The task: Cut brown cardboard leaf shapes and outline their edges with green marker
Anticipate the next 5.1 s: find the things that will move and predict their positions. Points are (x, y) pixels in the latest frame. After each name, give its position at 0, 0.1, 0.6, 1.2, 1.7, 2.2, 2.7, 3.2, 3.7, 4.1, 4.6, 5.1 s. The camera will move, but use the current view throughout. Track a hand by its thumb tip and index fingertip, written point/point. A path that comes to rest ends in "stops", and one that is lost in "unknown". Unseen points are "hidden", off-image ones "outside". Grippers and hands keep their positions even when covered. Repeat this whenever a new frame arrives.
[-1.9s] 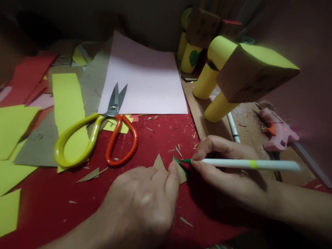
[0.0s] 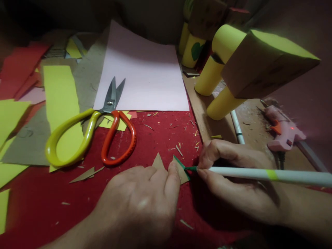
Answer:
white marker with green tip: (259, 174) (258, 175) (256, 175) (260, 176) (254, 178) (258, 181) (261, 183) (268, 172) (262, 184) (266, 170) (246, 172) (237, 171)
right hand: (205, 168)/(208, 177) (206, 169)/(209, 179) (203, 169)/(206, 179) (208, 171)/(212, 182) (203, 170)/(206, 181) (207, 175)/(210, 185) (211, 180)/(212, 191) (215, 175)/(222, 188) (213, 182)/(213, 190) (210, 172)/(217, 182) (195, 164)/(198, 168) (191, 166)/(191, 164)

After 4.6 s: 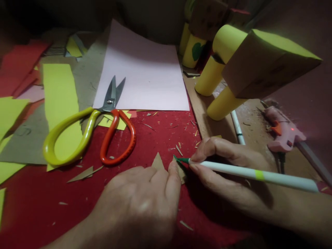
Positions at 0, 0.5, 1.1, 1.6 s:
white marker with green tip: (247, 173) (238, 171) stops
right hand: (196, 164)/(198, 168) (191, 166)/(191, 164) stops

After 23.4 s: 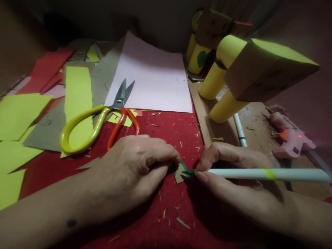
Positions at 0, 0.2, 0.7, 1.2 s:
white marker with green tip: (257, 174) (252, 178) (243, 180) (246, 181)
right hand: (201, 173)/(205, 181) (197, 174)/(202, 184) (193, 180)/(197, 188) (195, 181)/(200, 191)

